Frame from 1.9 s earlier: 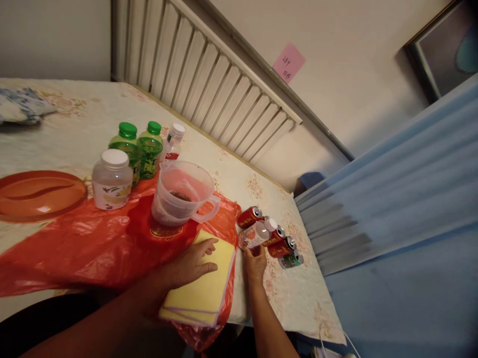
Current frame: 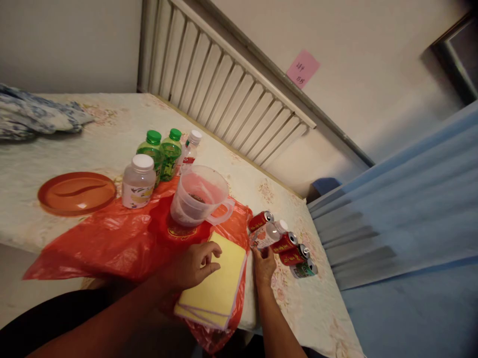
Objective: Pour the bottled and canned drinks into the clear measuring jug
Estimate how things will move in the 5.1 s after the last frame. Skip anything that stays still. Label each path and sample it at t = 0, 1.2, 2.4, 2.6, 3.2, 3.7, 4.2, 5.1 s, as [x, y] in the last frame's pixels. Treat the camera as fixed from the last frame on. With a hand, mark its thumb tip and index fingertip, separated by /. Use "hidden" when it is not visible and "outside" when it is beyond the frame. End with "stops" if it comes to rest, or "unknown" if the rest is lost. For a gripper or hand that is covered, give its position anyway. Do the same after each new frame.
clear bottle with white and yellow lemon label: [139, 184] [139, 182] [142, 206] [139, 205] [140, 205] [142, 203] [144, 202] [153, 227]
white bottle cap: [143, 161] [147, 164] [108, 166] [104, 165] [108, 168] [117, 168] [120, 166] [138, 188]
left hand: [218, 264]/[219, 259] [153, 194]/[126, 176] [142, 210]/[145, 201] [139, 207]/[143, 199] [151, 211]/[139, 195] [155, 210]/[134, 199] [161, 211]/[141, 198] [170, 243]/[145, 218]

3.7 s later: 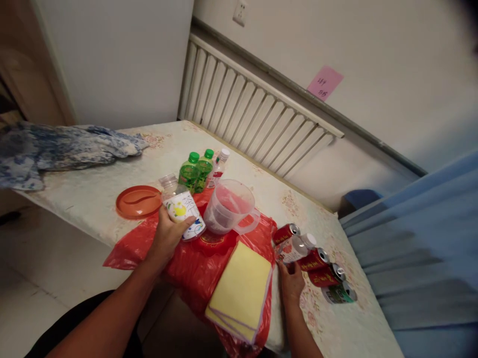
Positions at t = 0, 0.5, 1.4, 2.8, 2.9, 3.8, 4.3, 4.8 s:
clear bottle with white and yellow lemon label: [183, 210] [184, 209] [191, 230] [264, 319] [264, 318] [274, 323] [270, 329] [268, 339]
white bottle cap: [167, 181] [170, 180] [182, 197] [273, 271] [273, 271] [281, 275] [288, 289] [296, 301]
left hand: [193, 216]/[176, 206] [197, 216]/[181, 205] [204, 245]/[185, 222] [275, 341]/[255, 292] [277, 341]/[256, 291] [283, 350]/[267, 298] [274, 354]/[264, 297] outside/[267, 308]
right hand: [280, 259]/[285, 263] [281, 258]/[286, 257] [281, 258]/[285, 258] [286, 288]/[282, 280] [286, 288]/[283, 280] [290, 290]/[286, 281] [291, 281]/[285, 267] [291, 293]/[284, 281]

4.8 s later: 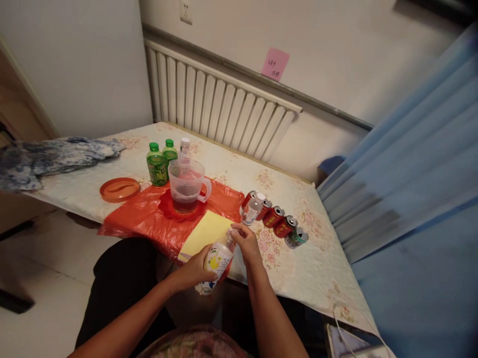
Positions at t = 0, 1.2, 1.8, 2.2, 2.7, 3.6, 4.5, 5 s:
clear bottle with white and yellow lemon label: [216, 264] [178, 244] [141, 203] [146, 180] [149, 181] [150, 182] [173, 186] [178, 188]
white bottle cap: [232, 235] [215, 230] [214, 230] stops
clear plastic measuring jug: [187, 184] [187, 184] [187, 184] [187, 184] [187, 184] [183, 182] [198, 173] [201, 173]
left hand: [214, 276]/[220, 248] [180, 254]/[182, 231] [155, 208]/[135, 199] [161, 186]/[138, 177] [160, 188]/[143, 178] [159, 188]/[144, 179] [174, 196]/[168, 179] [178, 198]/[172, 181]
right hand: [231, 232]/[230, 227] [216, 220]/[217, 228] [219, 220]/[217, 231] [218, 222]/[216, 231] [218, 204]/[219, 209] [200, 178]/[203, 189] [209, 151]/[222, 162] [206, 148]/[223, 157]

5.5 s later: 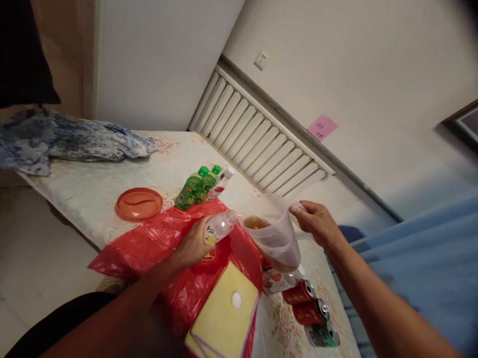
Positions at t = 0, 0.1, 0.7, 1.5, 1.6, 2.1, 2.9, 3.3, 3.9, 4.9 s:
clear bottle with white and yellow lemon label: [217, 229] [217, 229] [218, 229] [217, 229] [217, 229] [217, 229] [216, 229] [216, 229] [215, 229] [192, 212]
clear plastic measuring jug: [272, 233] [272, 233] [273, 232] [275, 231] [275, 231] [278, 231] [277, 232] [276, 232] [264, 235] [227, 227]
left hand: [212, 242]/[214, 217] [212, 242]/[213, 217] [211, 242]/[214, 218] [212, 242]/[215, 217] [212, 242]/[215, 217] [213, 241]/[215, 218] [212, 241]/[215, 217] [211, 241]/[215, 217] [208, 242]/[213, 216] [195, 228]/[185, 205]
right hand: [288, 206]/[302, 219] [288, 206]/[302, 219] [287, 204]/[305, 216] [289, 203]/[308, 215] [289, 203]/[308, 215] [291, 203]/[311, 215] [289, 202]/[309, 213] [288, 202]/[308, 213] [286, 212]/[298, 225] [260, 227]/[257, 240]

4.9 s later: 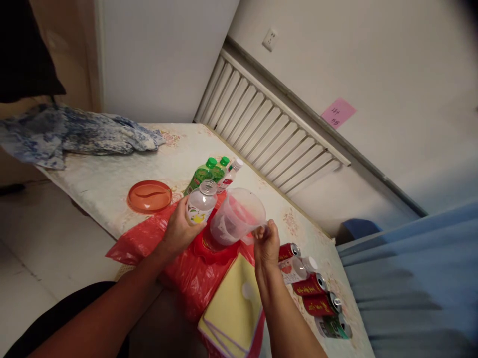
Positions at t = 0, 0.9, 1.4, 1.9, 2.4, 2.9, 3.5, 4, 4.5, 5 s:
clear bottle with white and yellow lemon label: [201, 204] [218, 240] [255, 287] [261, 285] [261, 286] [261, 286] [261, 282] stops
white bottle cap: [247, 290] [251, 290] [271, 284] [297, 276] stops
left hand: [204, 220]/[194, 196] [217, 262]/[218, 225] [241, 309]/[259, 274] [250, 304]/[267, 270] [251, 304]/[267, 270] [251, 305]/[268, 272] [251, 300]/[266, 264] stops
right hand: [270, 219]/[267, 232] [245, 297]/[250, 276] [255, 295]/[255, 286] [297, 291]/[292, 269] [292, 282]/[287, 267] [290, 281]/[282, 267] [286, 283]/[286, 255] [289, 280]/[287, 262] stops

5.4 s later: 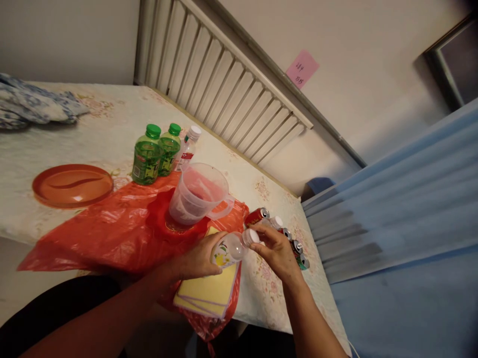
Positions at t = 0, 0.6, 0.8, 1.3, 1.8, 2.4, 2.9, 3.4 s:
clear bottle with white and yellow lemon label: [228, 250] [228, 247] [229, 247] [237, 252] [279, 256] [275, 249] [274, 246] [274, 244]
white bottle cap: [252, 237] [251, 234] [249, 231] [257, 240] [302, 248] [292, 240] [291, 239] [291, 237]
left hand: [219, 270]/[232, 235] [220, 268]/[231, 232] [221, 266]/[231, 230] [232, 273]/[239, 235] [225, 267]/[233, 238] stops
right hand: [249, 243]/[250, 230] [252, 252]/[259, 220] [235, 264]/[244, 233] [229, 262]/[240, 244] [275, 256]/[285, 250] [270, 247]/[280, 245] [264, 256]/[269, 253] [264, 253]/[269, 251]

